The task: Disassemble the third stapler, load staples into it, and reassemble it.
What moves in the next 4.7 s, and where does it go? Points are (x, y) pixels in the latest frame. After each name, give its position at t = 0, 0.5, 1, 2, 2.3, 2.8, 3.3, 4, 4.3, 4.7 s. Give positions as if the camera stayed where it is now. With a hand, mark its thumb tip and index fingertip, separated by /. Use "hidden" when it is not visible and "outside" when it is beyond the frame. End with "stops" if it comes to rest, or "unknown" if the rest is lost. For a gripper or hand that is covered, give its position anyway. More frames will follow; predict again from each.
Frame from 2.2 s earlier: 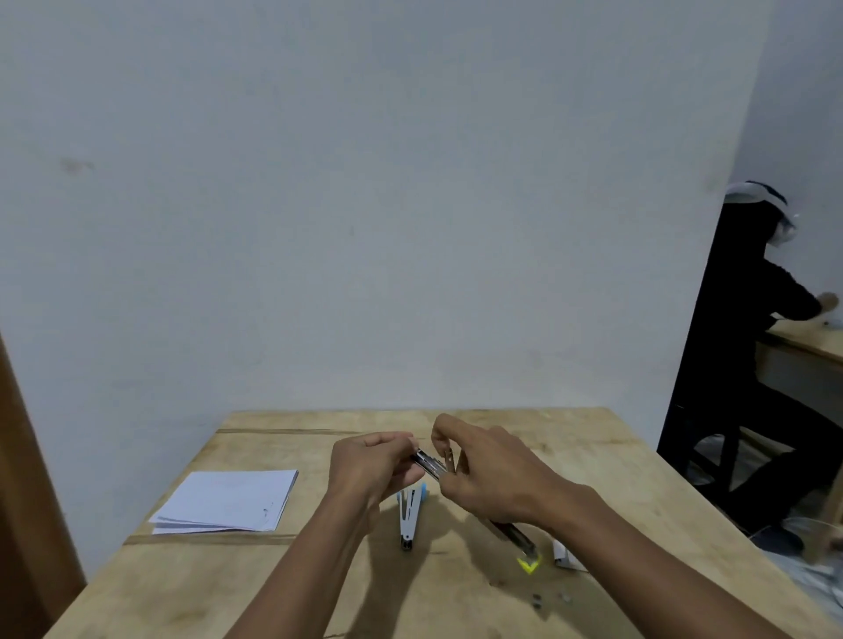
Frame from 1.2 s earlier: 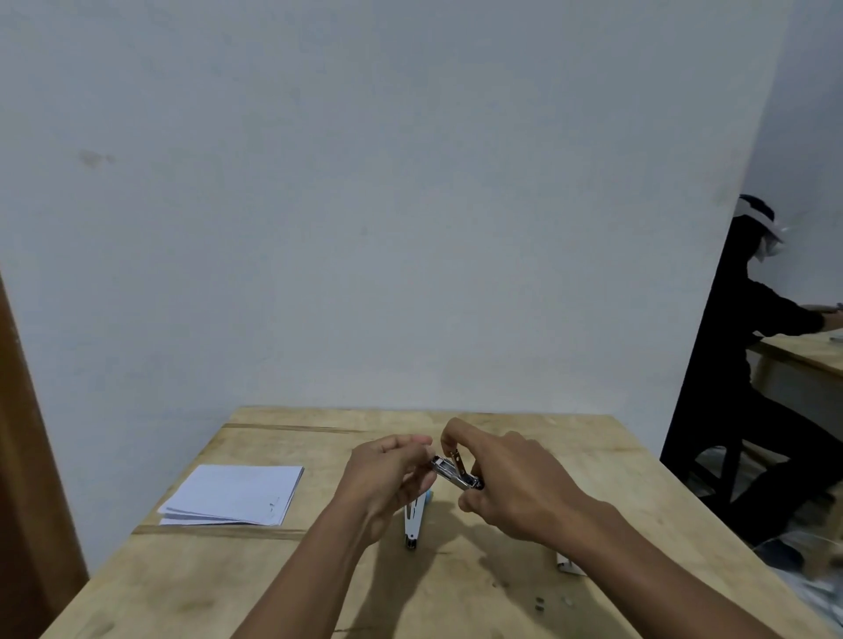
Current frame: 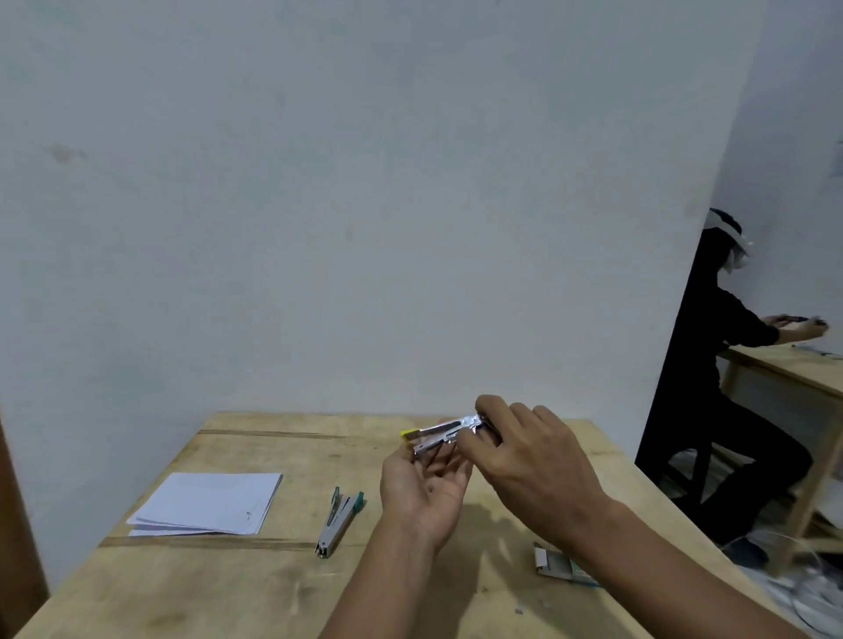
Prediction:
yellow-tipped metal stapler: (444, 432) (487, 413) (537, 454) (452, 599) (450, 601) (392, 602) (392, 602) (392, 602) (392, 602) (469, 604)
small strip of staples: hidden hidden hidden hidden hidden hidden hidden hidden (566, 516) (508, 553)
left hand: (440, 443)/(456, 422) (474, 498)/(502, 508) (509, 502)/(533, 494) (478, 581)/(474, 583) (481, 567)/(479, 574) (542, 569)/(541, 563) (537, 574)/(534, 555) (536, 572)/(531, 554) (524, 524)/(518, 485) (462, 599)/(459, 553)
right hand: (499, 436)/(483, 444) (512, 428)/(497, 420) (559, 467)/(541, 457) (593, 577)/(564, 541) (567, 564)/(553, 559) (549, 553)/(574, 567) (533, 552)/(560, 551) (572, 528)/(585, 527) (572, 523)/(576, 523) (517, 552)/(519, 548)

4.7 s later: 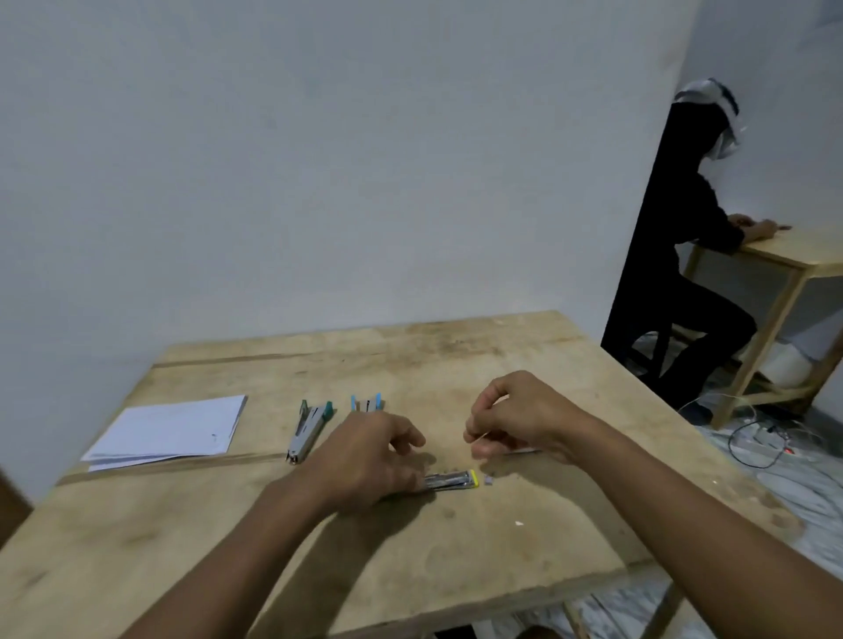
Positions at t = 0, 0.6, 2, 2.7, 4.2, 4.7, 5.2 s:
small strip of staples: (470, 433) (443, 467) (427, 472) (430, 475) hidden hidden hidden
left hand: (428, 479)/(424, 440) (423, 487)/(421, 471) (422, 488)/(418, 480) stops
right hand: (480, 431)/(480, 427) (451, 469)/(435, 462) (437, 478)/(426, 462) (445, 478)/(428, 473) (448, 461)/(437, 478) (433, 470)/(433, 474) (437, 453)/(429, 468)

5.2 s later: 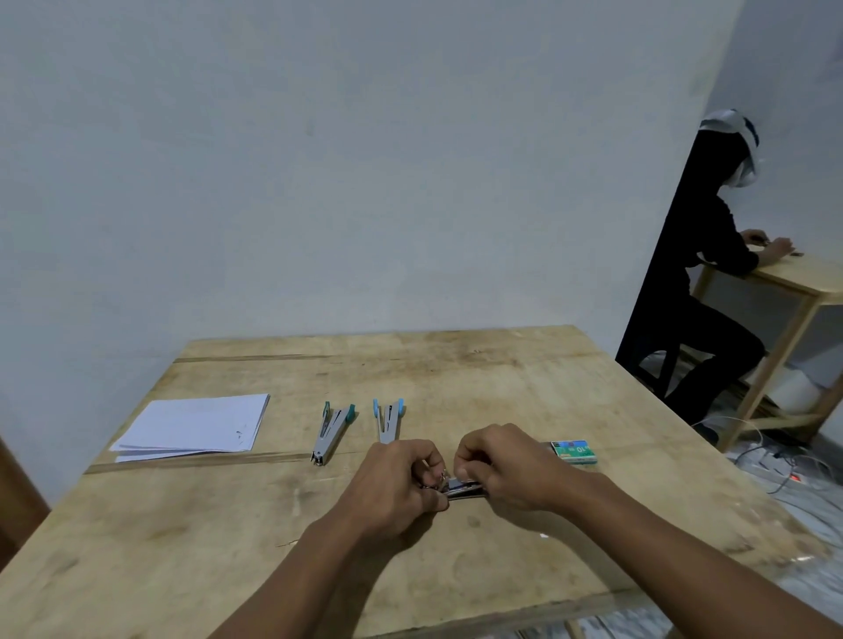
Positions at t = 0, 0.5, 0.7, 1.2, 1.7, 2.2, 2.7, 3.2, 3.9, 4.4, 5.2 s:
right hand: (465, 463)/(458, 477) (473, 473)/(453, 484) (468, 487)/(455, 487) (461, 482)/(455, 484) (484, 501)/(480, 501) (467, 485)/(473, 492) (465, 481)/(460, 482) (472, 478)/(466, 490) (463, 467)/(459, 470) (468, 462)/(454, 467) (475, 469)/(457, 477)

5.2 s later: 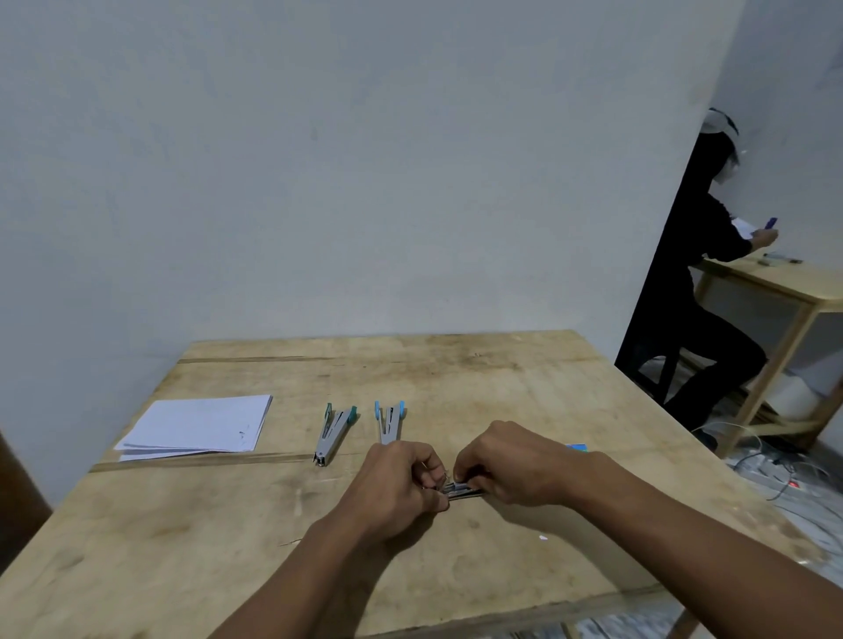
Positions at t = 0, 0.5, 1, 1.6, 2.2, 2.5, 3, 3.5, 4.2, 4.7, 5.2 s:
yellow-tipped metal stapler: (457, 490) (455, 492) (455, 493) (452, 492) (457, 491) (461, 489) (453, 492) (460, 488) (456, 489) (467, 483) (438, 444)
left hand: (448, 502)/(444, 488) (447, 500)/(445, 488) (447, 501)/(445, 488) (447, 500)/(445, 486) (446, 502)/(443, 486) (448, 500)/(447, 484) (448, 498)/(451, 487) (445, 496)/(447, 491) (441, 476)/(450, 434) (441, 475)/(446, 465) (420, 460)/(429, 455)
right hand: (475, 471)/(457, 479) (469, 474)/(450, 480) (469, 480)/(456, 486) (465, 485)/(450, 489) (481, 479)/(457, 477) (470, 461)/(465, 461) (470, 475)/(466, 492) (469, 485)/(461, 468) (480, 488)/(472, 462) (480, 490)/(471, 438) (466, 447)/(469, 416)

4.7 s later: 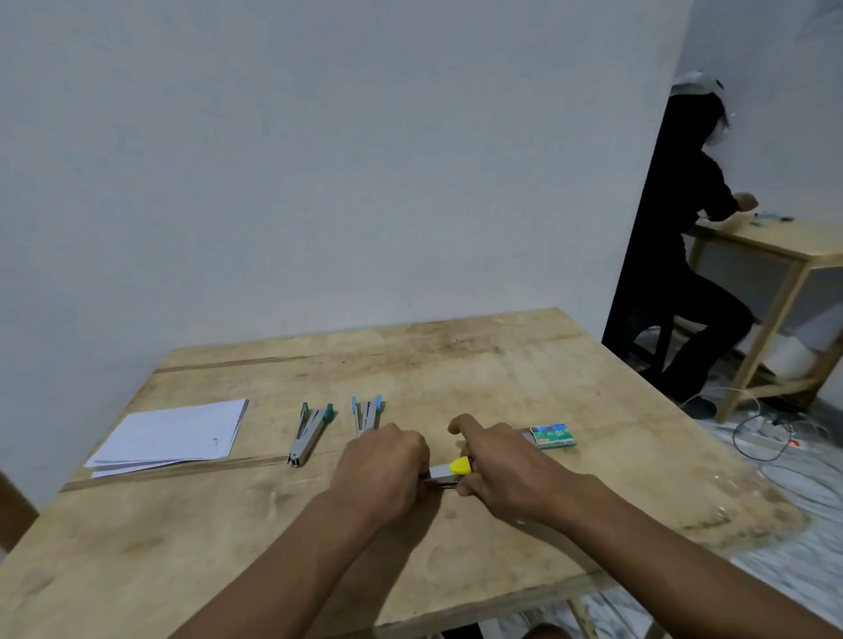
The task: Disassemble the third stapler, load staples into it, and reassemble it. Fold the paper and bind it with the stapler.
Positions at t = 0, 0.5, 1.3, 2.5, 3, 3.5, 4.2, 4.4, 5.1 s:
yellow-tipped metal stapler: (444, 472) (410, 435) (271, 367) (305, 352) (314, 323) (315, 337) (291, 363) (275, 374) (243, 361)
white paper sheets: (170, 435) (170, 435) (170, 435) (228, 354) (248, 365) (220, 347) (205, 337) (203, 339) (215, 337)
left hand: (416, 467)/(422, 456) (392, 453)/(401, 448) (189, 438)/(164, 413) (195, 375)/(193, 361) (201, 350)/(231, 353) (207, 361)/(203, 351) (195, 360)/(191, 357) (194, 361)/(193, 357) (200, 363)/(200, 351)
right hand: (457, 478)/(447, 426) (438, 436)/(442, 404) (258, 304)/(247, 358) (259, 357)/(267, 348) (279, 330)/(272, 326) (257, 350)/(270, 349) (265, 388)/(257, 376) (251, 399)/(243, 382) (191, 325)/(216, 358)

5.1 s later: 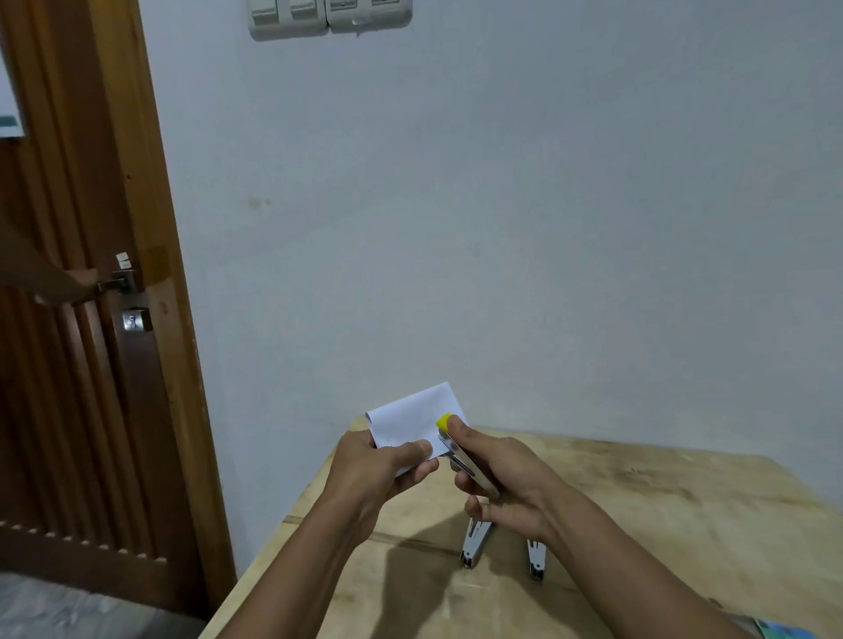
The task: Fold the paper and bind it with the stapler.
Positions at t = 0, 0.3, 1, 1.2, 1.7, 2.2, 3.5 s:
yellow-tipped metal stapler: (465, 457) (463, 463) (450, 451) (430, 466) (397, 481) (469, 475) (611, 559)
white paper sheets: (415, 420) (414, 421) (397, 464) (381, 480) (373, 501) (337, 490) (337, 490)
left hand: (425, 449)/(422, 436) (426, 446)/(423, 437) (394, 482)/(392, 476) (358, 486)/(347, 492) (339, 491)/(334, 490) (403, 470)/(398, 457) (621, 582)/(617, 571)
right hand: (436, 419)/(439, 448) (437, 421)/(442, 446) (415, 464)/(433, 468) (393, 483)/(416, 485) (378, 493)/(406, 491) (452, 467)/(456, 470) (612, 539)/(633, 562)

